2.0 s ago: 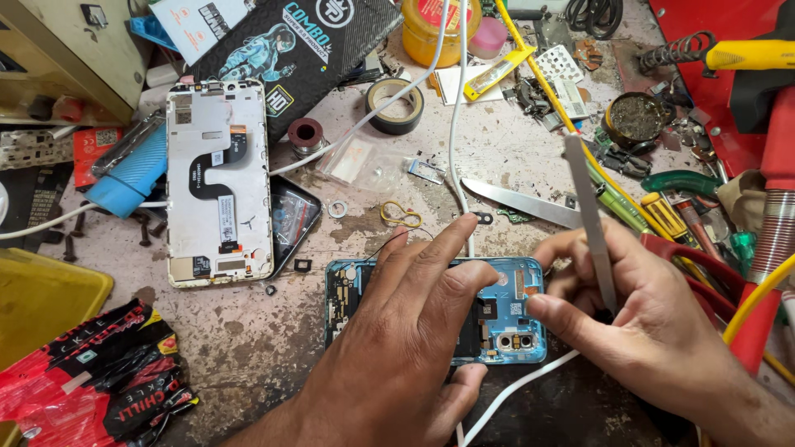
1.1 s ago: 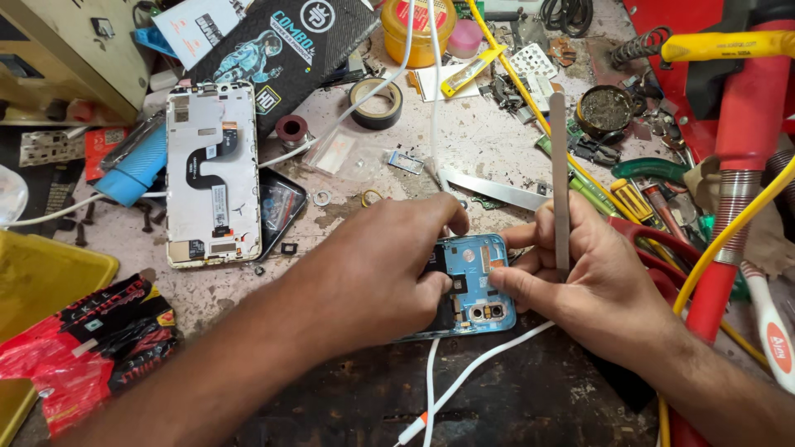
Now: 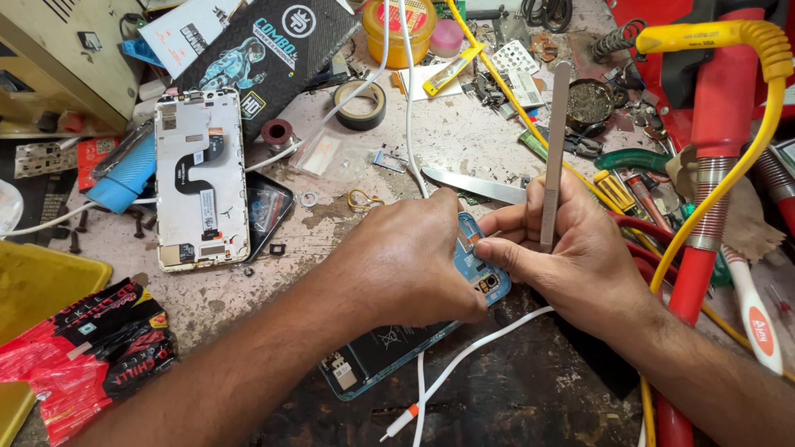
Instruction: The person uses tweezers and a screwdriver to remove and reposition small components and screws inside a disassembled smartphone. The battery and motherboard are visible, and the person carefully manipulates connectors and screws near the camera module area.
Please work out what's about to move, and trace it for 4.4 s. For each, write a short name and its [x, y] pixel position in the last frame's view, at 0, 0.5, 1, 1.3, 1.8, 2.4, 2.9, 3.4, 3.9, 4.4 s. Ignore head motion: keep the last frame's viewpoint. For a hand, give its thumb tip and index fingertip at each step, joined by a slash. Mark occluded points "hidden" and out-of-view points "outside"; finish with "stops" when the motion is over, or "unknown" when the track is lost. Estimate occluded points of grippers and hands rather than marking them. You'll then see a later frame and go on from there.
blue opened smartphone: [410, 310] [408, 312] [404, 312] [391, 284] [411, 264] [417, 277] [418, 295] [419, 301] [422, 307] [423, 311]
metal tweezers: [554, 161] [550, 163] [553, 161] [544, 169] [511, 196] [513, 198] [510, 201] [509, 203] [507, 206] [527, 184]
left hand: [465, 302]/[429, 243] [463, 309]/[436, 240] [465, 310]/[431, 229] [461, 256]/[400, 171] [448, 218]/[403, 161] [446, 221]/[395, 173] [433, 228]/[416, 213] [433, 230]/[426, 216] [435, 233]/[423, 230] [433, 235]/[416, 238]
right hand: [492, 247]/[529, 213] [490, 249]/[528, 215] [492, 237]/[530, 212] [501, 237]/[520, 222] [466, 293]/[499, 246] [470, 301]/[498, 249] [471, 299]/[495, 252] [473, 302]/[494, 254] [473, 306]/[498, 259] [485, 264]/[508, 237]

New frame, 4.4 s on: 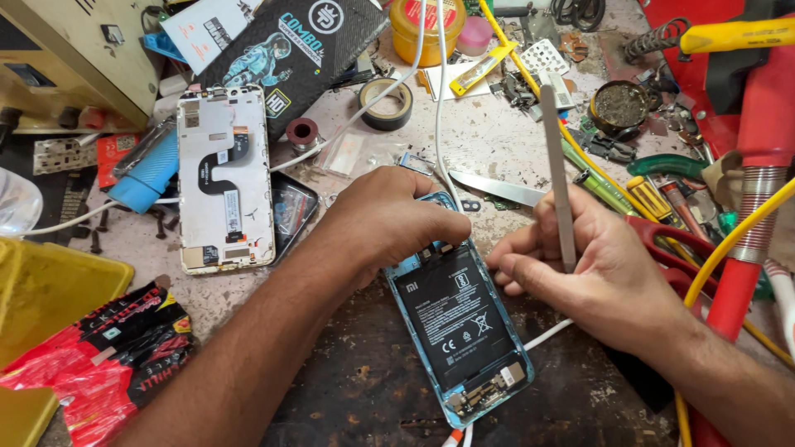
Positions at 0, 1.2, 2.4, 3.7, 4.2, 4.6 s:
blue opened smartphone: [450, 308] [457, 322] [476, 329] stops
metal tweezers: [559, 183] [531, 195] [545, 188] [546, 187] [549, 192] [551, 211]
left hand: [463, 232]/[443, 234] [454, 246]/[424, 245] [462, 258]/[443, 258] [463, 258]/[449, 260] stops
right hand: [513, 262]/[537, 235] [488, 274]/[525, 264] [501, 273]/[541, 257] [498, 273]/[534, 254] [501, 273]/[541, 254] [504, 275]/[533, 260]

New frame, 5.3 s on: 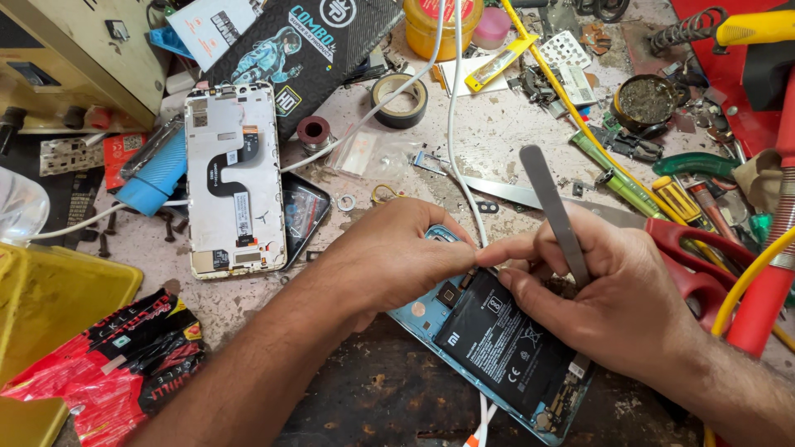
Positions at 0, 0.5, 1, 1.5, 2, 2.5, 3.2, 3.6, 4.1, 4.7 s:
blue opened smartphone: [484, 335] [486, 335] [488, 336] [487, 335] [489, 334] [489, 335] [476, 333] [388, 325] [415, 351] [439, 350]
metal tweezers: [558, 221] [582, 185] [572, 188] [569, 189] [571, 190] [565, 204] [601, 175] [556, 184] [507, 220] [512, 216]
left hand: [473, 259]/[466, 259] [474, 255]/[463, 261] [480, 256]/[463, 261] [479, 255]/[462, 260] [478, 255]/[464, 260] [476, 258]/[463, 264] [470, 257]/[460, 263] [383, 244]/[399, 239] [425, 267]/[426, 269] [437, 275]/[442, 278]
right hand: [517, 279]/[508, 260] [517, 278]/[560, 249] [519, 279]/[543, 247] [520, 280]/[541, 251] [520, 282]/[543, 251] [518, 282]/[522, 250] [554, 243]/[562, 236] [560, 211]/[559, 188] [553, 263]/[548, 240] [557, 284]/[554, 255]

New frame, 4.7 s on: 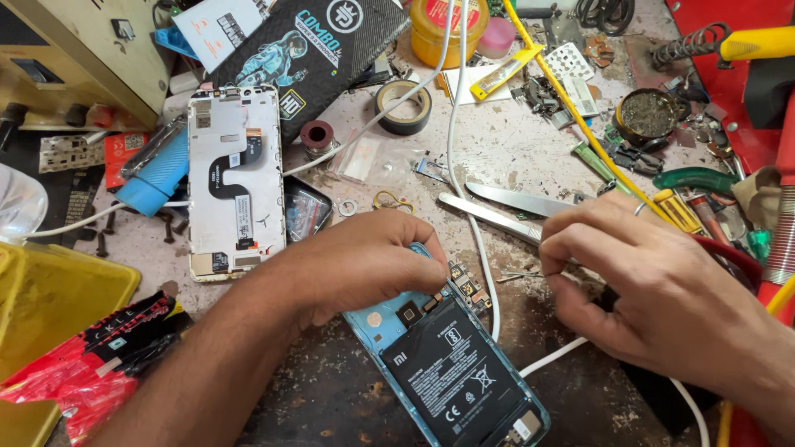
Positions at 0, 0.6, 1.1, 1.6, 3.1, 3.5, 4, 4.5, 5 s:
blue opened smartphone: [437, 358] [463, 351] stops
thin silver side-button strip: [522, 276] [503, 285] [488, 292] [478, 294] [491, 301] [481, 300] [475, 297] [476, 297] [469, 294]
right hand: [556, 294]/[554, 265] [554, 316]/[540, 298] [533, 327]/[522, 305] [518, 329]/[508, 299] [520, 322]/[526, 295] [520, 341]/[517, 318] [514, 335]/[511, 312] [510, 333]/[513, 301] [508, 335]/[508, 310]

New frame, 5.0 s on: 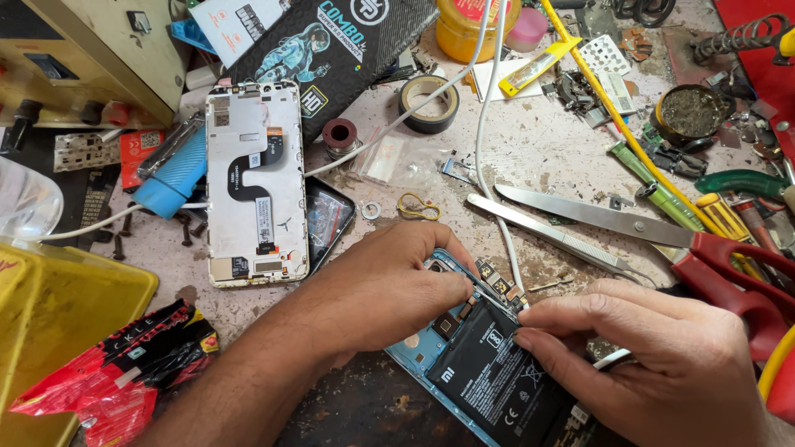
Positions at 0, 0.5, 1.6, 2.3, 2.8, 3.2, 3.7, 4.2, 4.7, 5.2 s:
thin silver side-button strip: [494, 300] [493, 298] [486, 286] [489, 289] [516, 277] [515, 277] [512, 278] [517, 280] [517, 290] [512, 294]
left hand: [465, 289]/[467, 284] [442, 287]/[467, 280] [450, 283]/[466, 276] stops
right hand: [535, 344]/[537, 318] [531, 340]/[535, 318] [517, 329]/[522, 303] [527, 326]/[529, 298] [557, 308]/[586, 262] [555, 309]/[579, 268] [551, 310]/[569, 267] [553, 307]/[580, 260] [551, 319]/[585, 276] [547, 320]/[583, 284]

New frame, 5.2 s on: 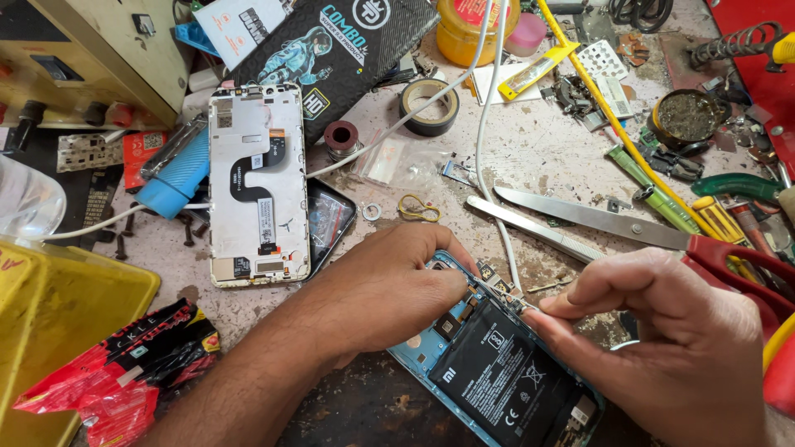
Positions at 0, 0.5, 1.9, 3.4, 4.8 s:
thin silver side-button strip: [511, 296] [514, 281] [506, 263] [514, 274] [495, 290]
left hand: [453, 285]/[465, 279] [476, 264]/[460, 290] [475, 255]/[462, 273] [497, 258]/[482, 286] [454, 284]/[486, 276]
right hand: [545, 321]/[581, 285] [554, 311]/[598, 252] [559, 283]/[595, 203] [553, 295]/[555, 273] [536, 327]/[532, 294]

